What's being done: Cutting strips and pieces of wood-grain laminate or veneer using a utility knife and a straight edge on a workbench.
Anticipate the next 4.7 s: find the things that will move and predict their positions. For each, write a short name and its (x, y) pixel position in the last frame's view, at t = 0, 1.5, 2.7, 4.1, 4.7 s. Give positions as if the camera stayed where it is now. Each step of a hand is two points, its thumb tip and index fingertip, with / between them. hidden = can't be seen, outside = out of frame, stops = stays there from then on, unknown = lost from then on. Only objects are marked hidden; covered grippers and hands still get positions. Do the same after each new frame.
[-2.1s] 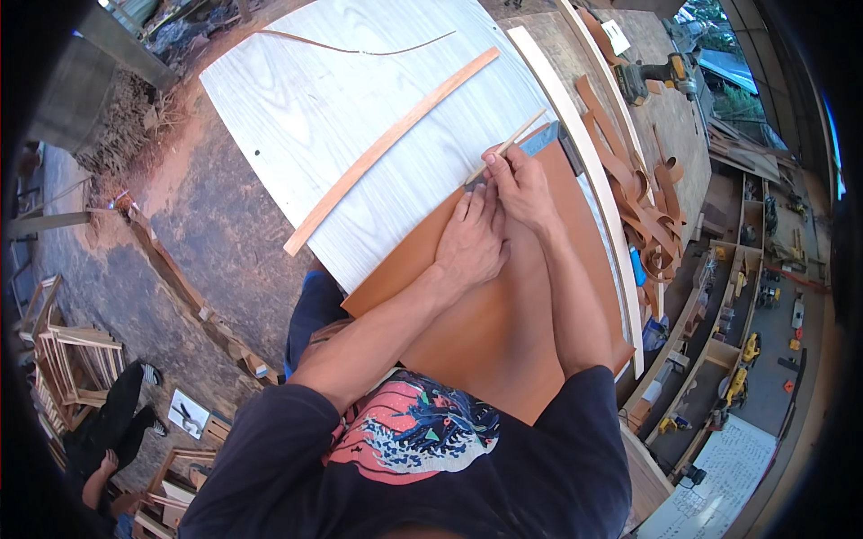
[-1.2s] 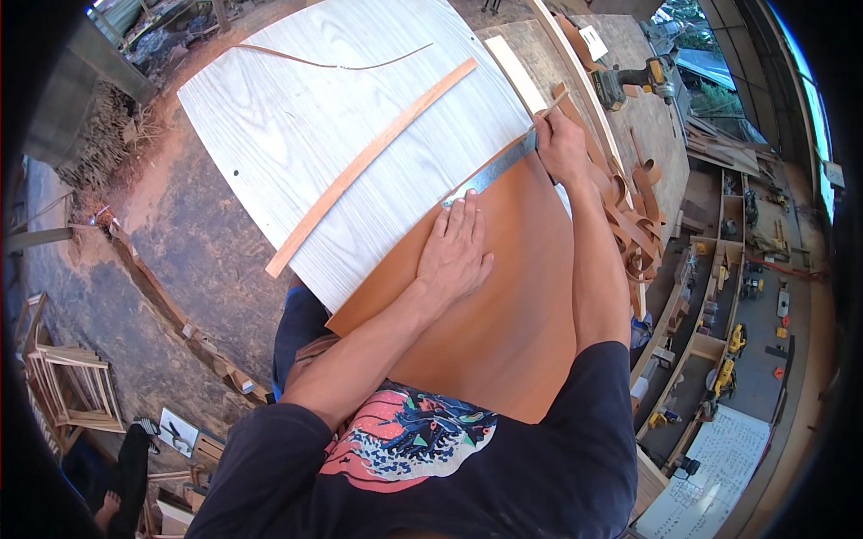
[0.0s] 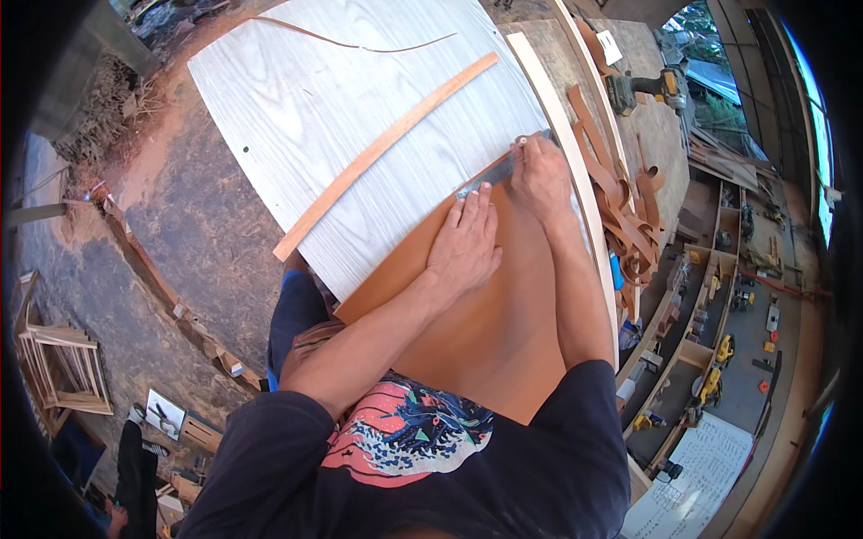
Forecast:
thin wooden pencil: (523, 141) (550, 132) (555, 270) hidden hidden
metal try square: (502, 168) (509, 163) (519, 155) (344, 53) (344, 53)
long pale wooden straightedge: (580, 172) (580, 172) (580, 172) (573, 202) (569, 196)
left hand: (496, 250)/(488, 202) (497, 250)/(488, 203) (484, 187)/(488, 164) (380, 217)/(361, 178) (414, 215)/(400, 204)
right hand: (516, 148)/(519, 147) (541, 133)/(543, 134) (550, 279)/(552, 286) (586, 252)/(595, 238) (586, 257)/(598, 240)

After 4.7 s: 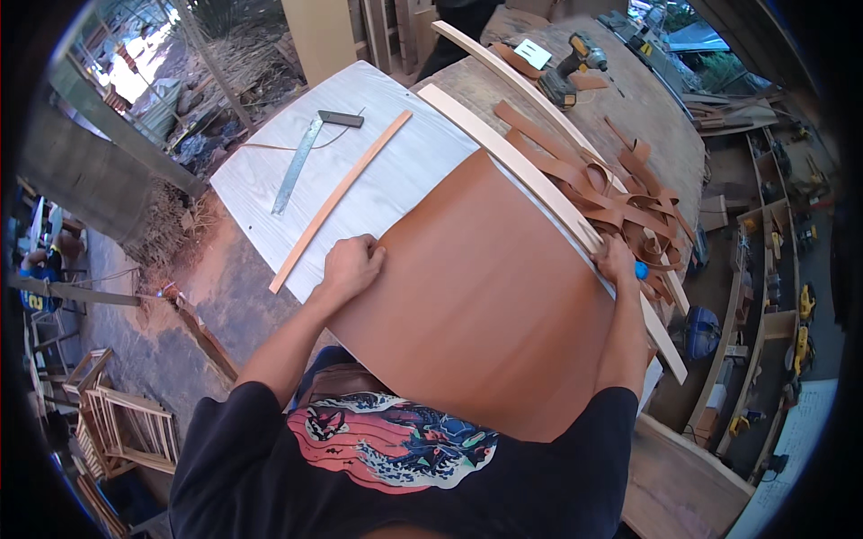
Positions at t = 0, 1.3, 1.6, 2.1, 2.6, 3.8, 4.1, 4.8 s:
thin wooden pencil: hidden (597, 241) (617, 246) (472, 373) (454, 293) (539, 213) (554, 198) (500, 166)
long pale wooden straightedge: (561, 206) (559, 200) (587, 186) (442, 320) (382, 306) (373, 244) (405, 282) (383, 263)
left hand: (380, 253)/(372, 249) (295, 331)/(276, 305) (290, 308)/(268, 278) (370, 366)/(380, 298) (312, 394)/(292, 359) (303, 376)/(276, 346) (329, 368)/(309, 335) (323, 363)/(305, 325)
right hand: (595, 258)/(603, 237) (608, 261)/(612, 246) (632, 258)/(630, 234) (503, 338)/(489, 312) (468, 289)/(452, 256) (602, 233)/(603, 224) (551, 198)/(562, 192) (486, 175)/(505, 168)

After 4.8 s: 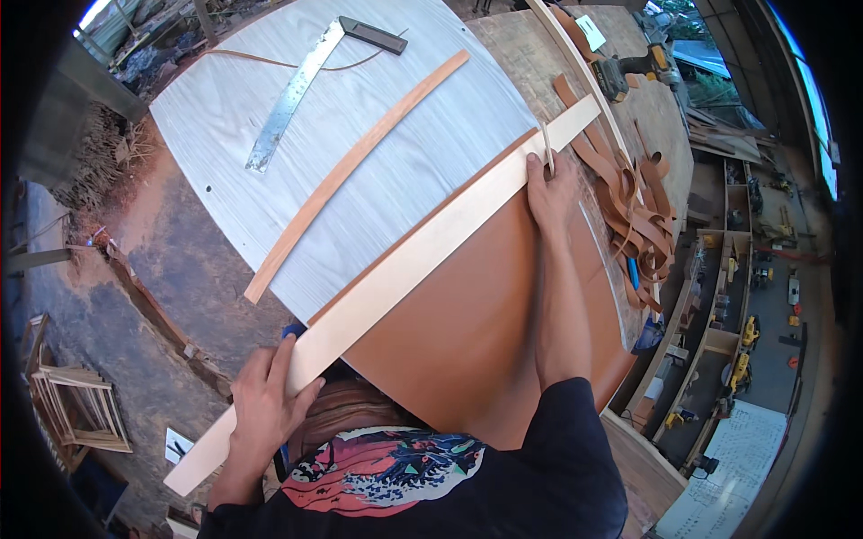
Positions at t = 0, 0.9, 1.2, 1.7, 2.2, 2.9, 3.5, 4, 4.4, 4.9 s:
thin wooden pencil: (547, 151) (523, 140) (521, 140) (523, 141) (527, 149) (530, 142) (528, 140) (524, 142) (522, 148) (525, 156)
long pale wooden straightedge: (411, 263) (425, 259) (427, 258) (430, 256) (399, 300) (426, 255) (426, 254) (421, 259) (404, 283) (395, 300)
left hand: (316, 386)/(290, 339) (308, 402)/(284, 351) (307, 403)/(286, 351) (306, 402)/(284, 353) (327, 386)/(303, 334) (321, 386)/(295, 338) (320, 387)/(296, 338) (321, 385)/(297, 338) (322, 382)/(299, 336) (325, 375)/(300, 332)

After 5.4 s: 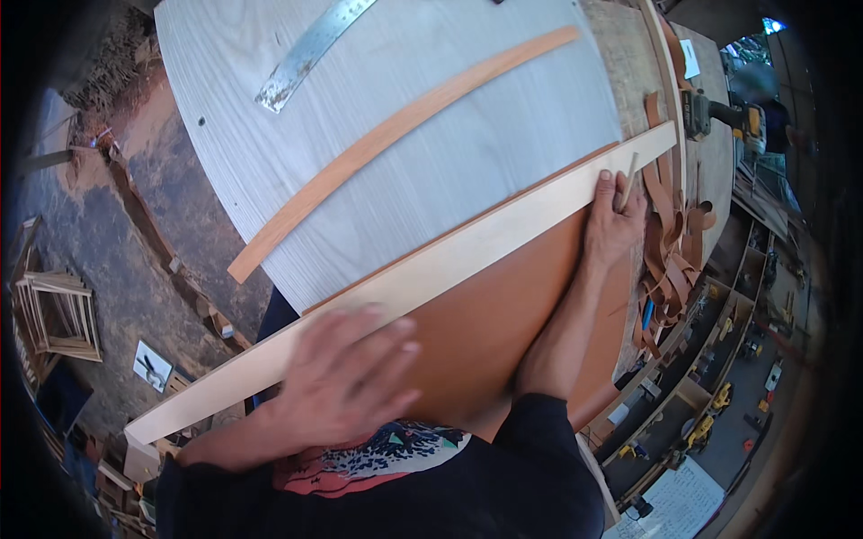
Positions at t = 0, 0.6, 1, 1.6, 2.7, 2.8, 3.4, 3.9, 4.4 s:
thin wooden pencil: (628, 182) (621, 184) (641, 289) (594, 285) stops
long pale wooden straightedge: (438, 268) (478, 214) (513, 215) (546, 196) (545, 192) (550, 193) (527, 200) (437, 249) (382, 296)
blue utility knife: (647, 314) (647, 314) (647, 314) (647, 314) (647, 316) (635, 350) (658, 394) (728, 328) (537, 238)
left hand: (405, 388)/(403, 340) (515, 298)/(540, 228) (520, 295)/(550, 227) (499, 277)/(534, 215) (489, 270)/(530, 215) (490, 271)/(531, 216) (500, 275)/(537, 215) (519, 273)/(548, 233) (561, 283)/(573, 261)
right hand: (608, 176)/(621, 178) (598, 176)/(608, 176) (619, 285)/(621, 283) (636, 325)/(646, 317) (635, 325)/(643, 322) (636, 339)/(648, 333) (645, 393)/(649, 359) (708, 313)/(718, 286) (517, 242)/(533, 189)

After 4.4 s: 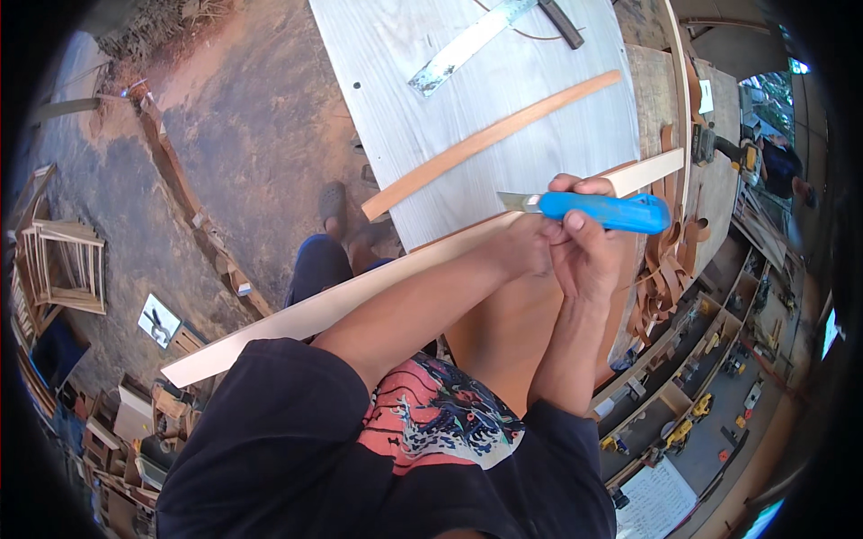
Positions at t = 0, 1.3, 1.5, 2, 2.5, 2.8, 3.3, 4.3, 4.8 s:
long pale wooden straightedge: (458, 247) (444, 268) (445, 270) (446, 268) (440, 264) (443, 261) (456, 249) (479, 224) (492, 215)
blue utility knife: (593, 210) (466, 245) (470, 242) (465, 228) (483, 218) (509, 212) (558, 193) (620, 170) (633, 165)
left hand: (592, 248)/(599, 235) (515, 187)/(573, 194) (525, 198)/(575, 200) (548, 206)/(584, 194) (530, 234)/(556, 212) (535, 236)/(556, 211) (554, 239)/(572, 220) (550, 245)/(566, 218) (552, 247)/(571, 214)
right hand: (579, 212)/(588, 182) (443, 256)/(468, 235) (447, 254)/(472, 234) (445, 242)/(474, 221) (456, 234)/(483, 226) (483, 228)/(503, 221) (521, 200)/(541, 207) (576, 171)/(584, 176) (590, 166)/(597, 167)

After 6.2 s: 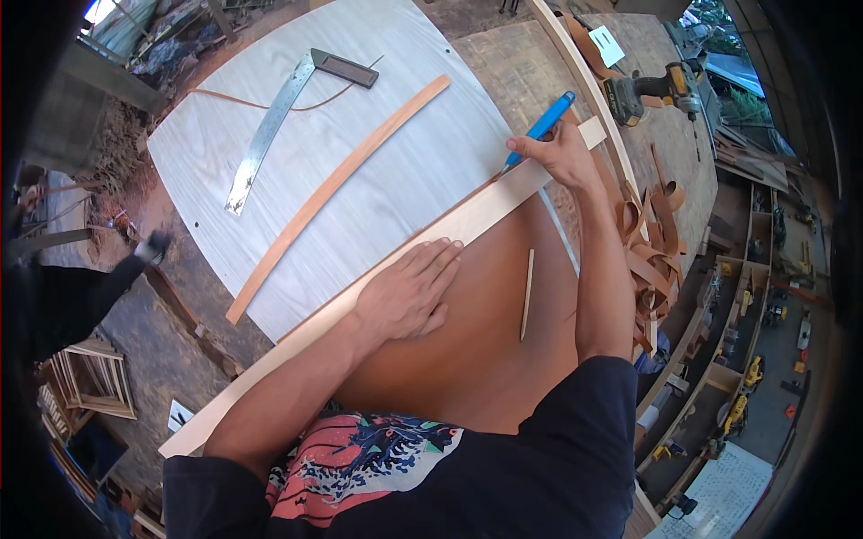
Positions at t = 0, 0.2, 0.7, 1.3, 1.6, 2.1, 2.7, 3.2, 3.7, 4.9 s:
long pale wooden straightedge: (405, 257) (408, 252) (405, 251) (397, 253) (381, 270) (376, 283) (379, 278) (379, 280) (383, 272) (349, 325)
blue utility knife: (539, 131) (549, 127) (563, 119) (637, 167) (567, 168) (531, 144) (526, 139) (511, 169) (563, 127) (325, 295)
left hand: (444, 306)/(452, 258) (443, 306)/(452, 258) (440, 308)/(450, 260) (440, 306)/(447, 256) (445, 302)/(452, 252) (452, 302)/(459, 249) (451, 304)/(457, 253) (451, 304)/(457, 253) (447, 303)/(454, 251) (407, 267)/(437, 240)
right hand: (512, 144)/(530, 149) (521, 134)/(538, 134) (537, 127)/(553, 126) (613, 152)/(624, 151) (532, 163)/(546, 168) (492, 153)/(515, 162) (485, 147)/(507, 145) (473, 175)/(492, 174) (532, 133)/(544, 138) (288, 324)/(312, 303)

